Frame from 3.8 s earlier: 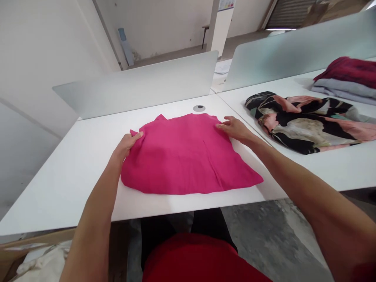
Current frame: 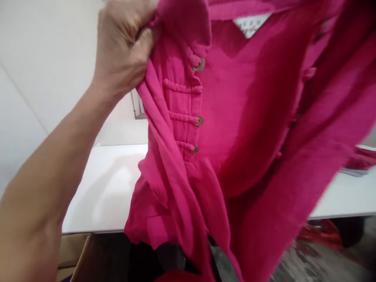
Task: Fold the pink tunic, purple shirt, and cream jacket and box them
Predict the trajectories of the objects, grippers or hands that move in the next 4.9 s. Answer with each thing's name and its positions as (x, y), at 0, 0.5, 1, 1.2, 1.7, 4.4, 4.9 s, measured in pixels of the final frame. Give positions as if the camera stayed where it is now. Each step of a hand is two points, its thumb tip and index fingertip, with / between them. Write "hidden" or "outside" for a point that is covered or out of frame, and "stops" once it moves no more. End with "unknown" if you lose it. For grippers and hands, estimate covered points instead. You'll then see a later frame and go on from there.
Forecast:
pink buttoned tunic: (235, 133) (233, 139) (252, 138) (270, 115) (253, 136) hidden hidden
left hand: (152, 33)/(150, 45) (161, 41)/(167, 55) (189, 95)/(163, 99) (207, 59)/(190, 77) (186, 93)/(199, 77) unknown

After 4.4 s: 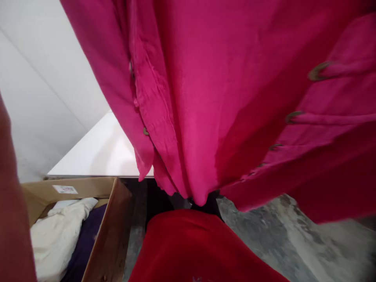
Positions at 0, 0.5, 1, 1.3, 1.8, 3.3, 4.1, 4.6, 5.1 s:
pink buttoned tunic: hidden hidden (184, 129) (180, 151) (180, 150) (180, 148) (184, 145) (184, 145) (185, 149)

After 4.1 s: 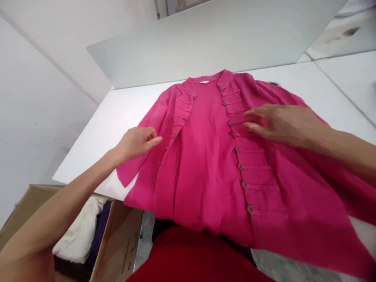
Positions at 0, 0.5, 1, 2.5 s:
left hand: (161, 138)/(154, 143) (153, 179)/(147, 179) (150, 171)/(153, 157) (158, 183)/(155, 171)
right hand: (247, 124)/(244, 115) (201, 170)/(195, 158) (271, 176)/(270, 152) (211, 161)/(204, 151)

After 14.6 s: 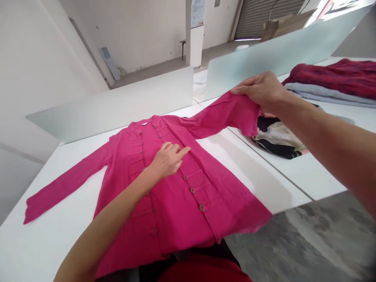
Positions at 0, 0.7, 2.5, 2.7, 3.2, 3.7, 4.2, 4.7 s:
pink buttoned tunic: hidden (165, 181) (158, 175) (161, 175) (163, 178) (167, 181) (167, 181) (167, 177)
black floral garment: (285, 135) (285, 135) (346, 101) (268, 103) (268, 103) (268, 103) (268, 103) hidden
left hand: (179, 160)/(187, 149) (194, 159)/(197, 158) (191, 159)/(198, 155) (195, 160)/(202, 156) (201, 161)/(202, 163) (184, 158)/(183, 159) (204, 208)/(194, 192) (208, 201)/(190, 187)

